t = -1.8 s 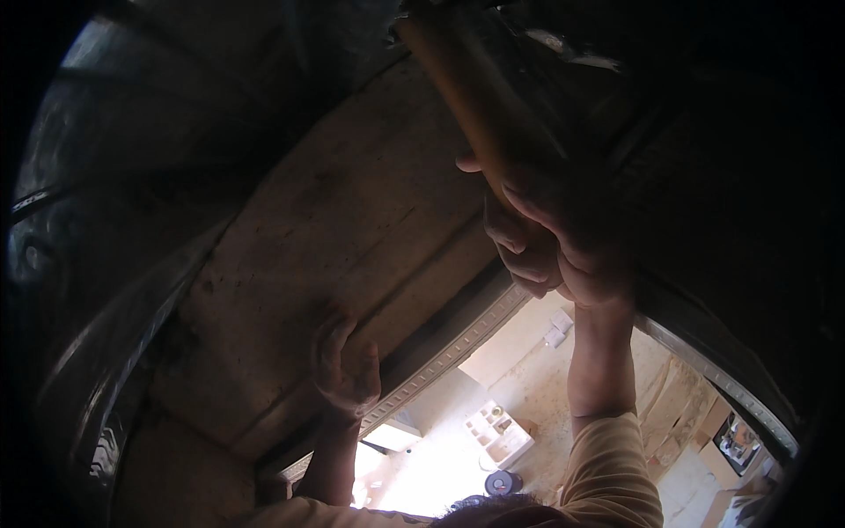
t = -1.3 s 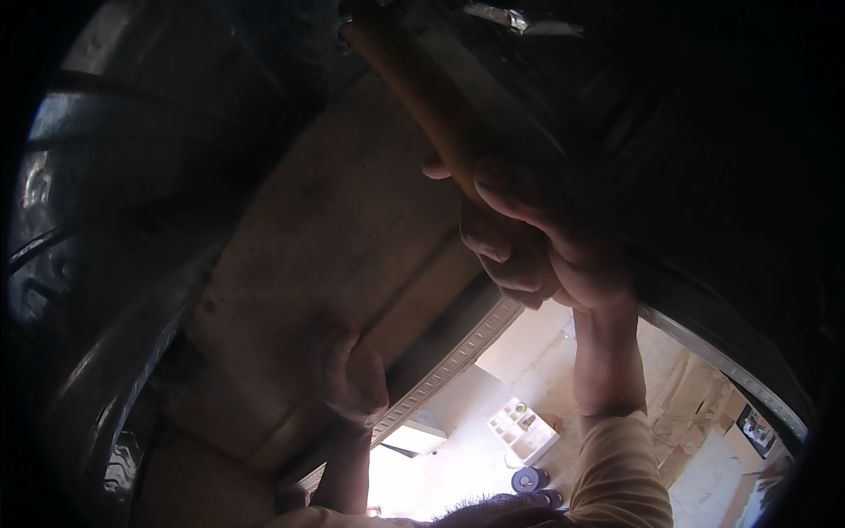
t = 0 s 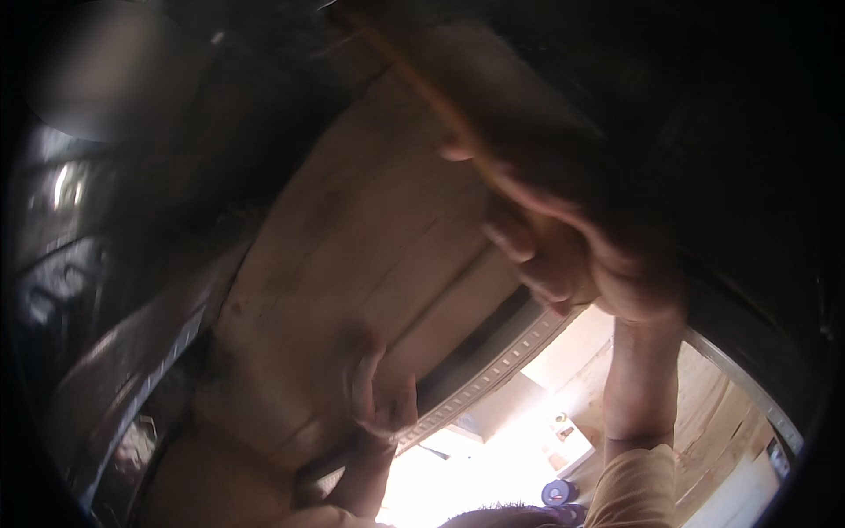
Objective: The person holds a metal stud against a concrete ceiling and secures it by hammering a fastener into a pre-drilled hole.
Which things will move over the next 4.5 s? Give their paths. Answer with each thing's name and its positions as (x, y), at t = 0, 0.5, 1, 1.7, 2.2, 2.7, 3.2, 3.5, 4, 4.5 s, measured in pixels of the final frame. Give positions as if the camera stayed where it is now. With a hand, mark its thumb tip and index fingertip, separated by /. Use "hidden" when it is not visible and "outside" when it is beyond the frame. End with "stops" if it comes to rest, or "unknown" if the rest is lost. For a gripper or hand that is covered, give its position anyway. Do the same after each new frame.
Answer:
wooden-handled hammer: (433, 99) (513, 29) (528, 19) hidden hidden hidden hidden hidden hidden hidden
left hand: (406, 374)/(374, 344) (289, 322)/(226, 321) (249, 307)/(211, 314) (248, 303)/(208, 319) (237, 292)/(204, 310) (240, 286)/(206, 300) (241, 285)/(207, 303) (242, 285)/(205, 302) (241, 284)/(205, 302) (256, 287)/(220, 290)
right hand: (520, 177)/(474, 167) (551, 37)/(512, 52) (594, 52)/(556, 55) (483, 225)/(483, 218) (496, 224)/(500, 224) stops

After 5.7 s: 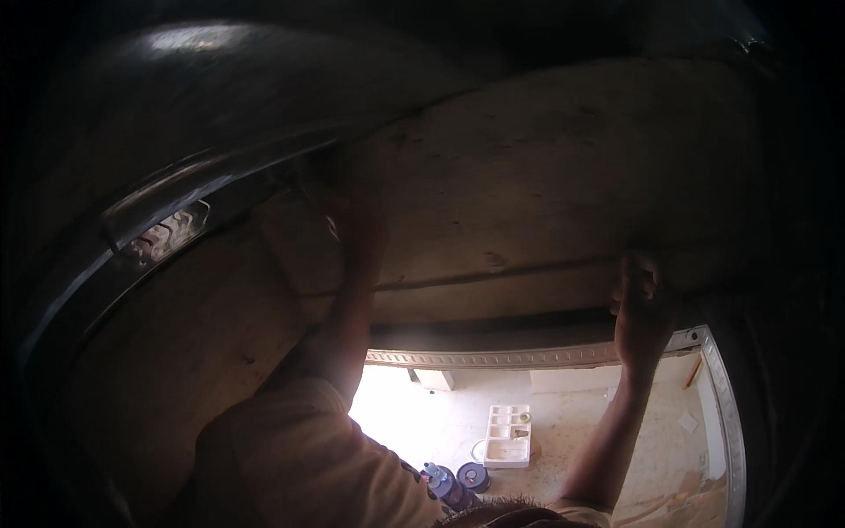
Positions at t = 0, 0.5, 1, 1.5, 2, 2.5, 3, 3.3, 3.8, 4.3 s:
left hand: (348, 161)/(301, 151) (323, 183)/(288, 180) (303, 192)/(275, 183) (295, 195)/(271, 184) (284, 206)/(268, 186) (310, 193)/(279, 179) (323, 190)/(290, 178) (312, 200)/(285, 180) (284, 200)/(266, 178) (290, 198)/(264, 181)

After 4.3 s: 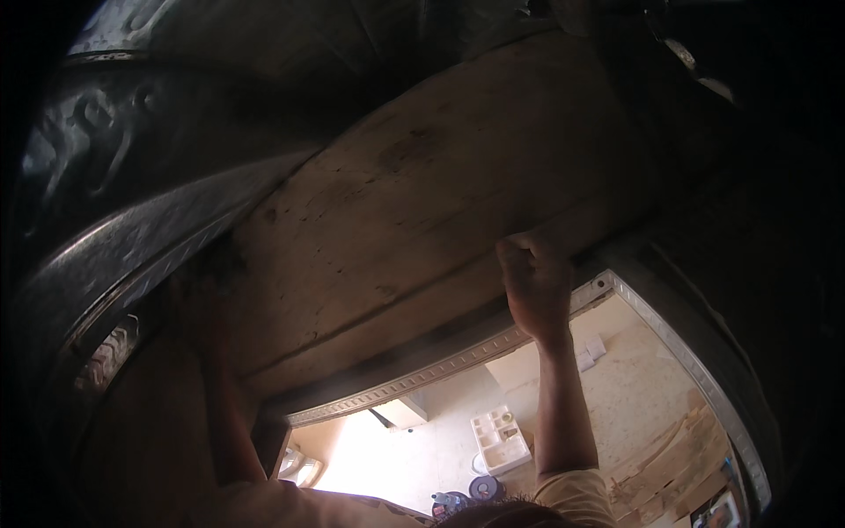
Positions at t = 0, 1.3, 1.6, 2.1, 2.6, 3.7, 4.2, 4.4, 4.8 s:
wooden-handled hammer: hidden (601, 69) (601, 69) (614, 82) (680, 222) (638, 347) (677, 303) (682, 297) (666, 272)
left hand: (200, 282)/(176, 271) (208, 280)/(185, 269) (203, 282)/(178, 272) (270, 320)/(230, 299) (418, 337)/(402, 291) (542, 370)/(547, 326) (539, 221)/(527, 152) (509, 184)/(488, 110) (511, 192)/(495, 125)
right hand: (507, 245)/(506, 249) (523, 240)/(546, 216) (561, 189)/(631, 135) (593, 164)/(641, 133) (687, 405)/(692, 359) (596, 358)/(605, 319) (661, 277)/(682, 254) (680, 269)/(694, 245) (654, 251)/(687, 222)

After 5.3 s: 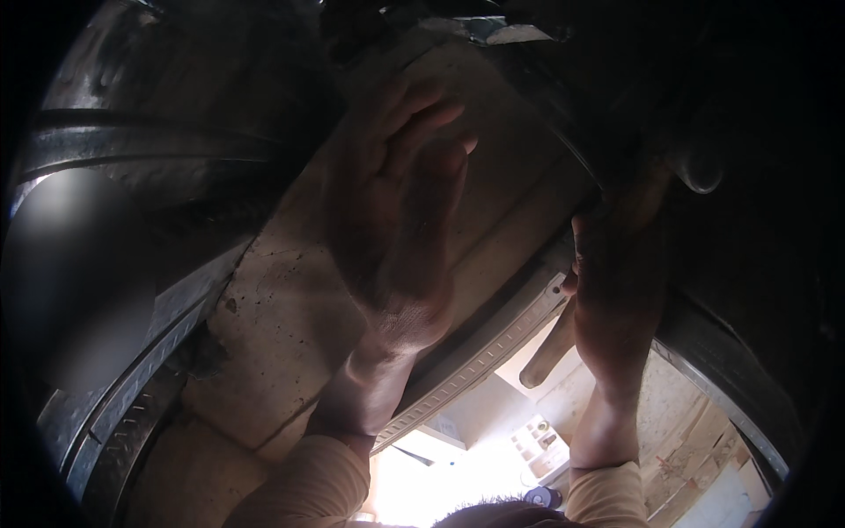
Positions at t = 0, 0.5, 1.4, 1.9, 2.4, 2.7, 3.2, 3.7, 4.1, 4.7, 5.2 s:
left hand: (437, 148)/(400, 74) (428, 109)/(412, 36) (441, 104)/(425, 40) (469, 114)/(450, 49) (465, 109)/(433, 45) (450, 101)/(423, 42) (443, 102)/(423, 48) (463, 107)/(439, 52) (461, 105)/(432, 54) (467, 105)/(445, 57) (462, 106)/(448, 60)
right hand: (586, 232)/(632, 184) (583, 234)/(632, 158) (583, 232)/(624, 172) (581, 230)/(624, 174) (581, 229)/(627, 161) (574, 229)/(616, 172) (576, 228)/(624, 171) (574, 226)/(617, 176) (573, 228)/(610, 182) (575, 224)/(611, 181) (570, 232)/(583, 211)

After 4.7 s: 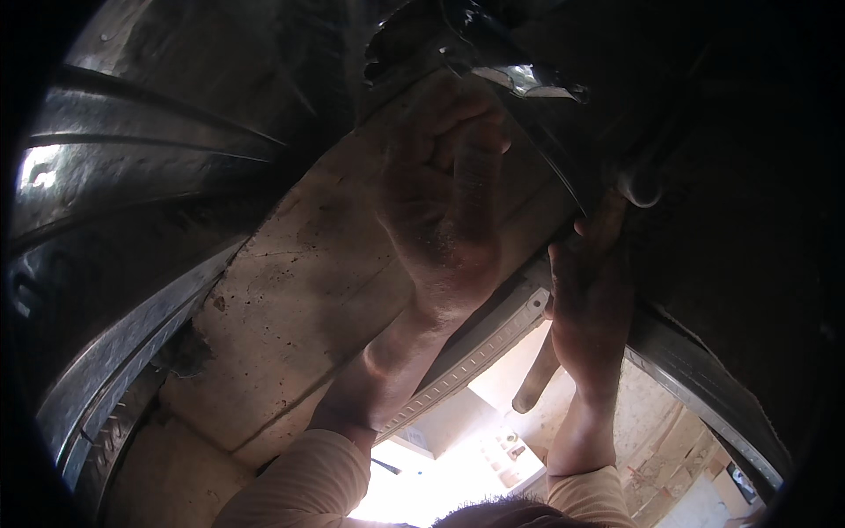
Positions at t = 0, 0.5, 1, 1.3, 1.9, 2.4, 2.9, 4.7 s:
wooden-handled hammer: (590, 261) (589, 262) (583, 261) (582, 260) (580, 259) (578, 260) (582, 259) (616, 332)
left hand: (487, 135)/(468, 86) (480, 134)/(470, 89) (467, 133)/(480, 121) (456, 126)/(472, 108) (461, 126)/(477, 106) (467, 137)/(485, 107) (470, 134)/(453, 87) (484, 267)/(470, 248)
right hand: (562, 244)/(598, 207) (557, 251)/(569, 232) (565, 253)/(578, 223) (544, 254)/(566, 256) (546, 256)/(564, 246) (539, 259)/(562, 252) (539, 260)/(550, 253) (602, 287)/(605, 240)

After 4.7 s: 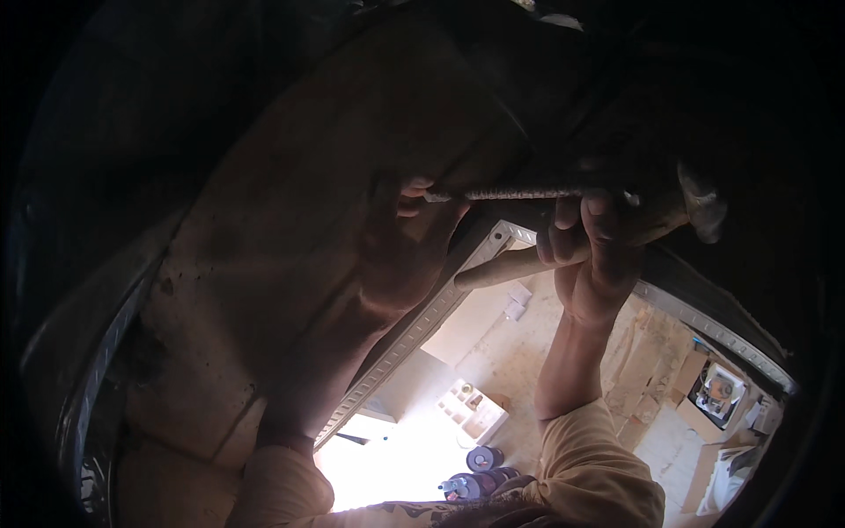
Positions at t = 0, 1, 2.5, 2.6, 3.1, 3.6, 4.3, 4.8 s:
wooden-handled hammer: (607, 240) (556, 284) (657, 327) (673, 373) (658, 360) (654, 422) (554, 264) (659, 375)
ribbed steel chisel: (528, 195) (486, 164) (450, 96) (451, 94) (453, 91) (462, 87) (447, 86) (459, 81)
left hand: (457, 199)/(439, 182) (463, 125)/(497, 133) (421, 73)/(456, 81) (421, 74)/(454, 79) (427, 68)/(453, 73) (422, 66)/(447, 69) (435, 68)/(461, 72) (426, 64)/(450, 65)
right hand: (591, 199)/(585, 160) (511, 260)/(526, 243) (615, 368)/(603, 291) (629, 401)/(621, 317) (615, 378)/(584, 312) (593, 402)/(577, 342) (546, 292)/(527, 280) (600, 364)/(567, 318)

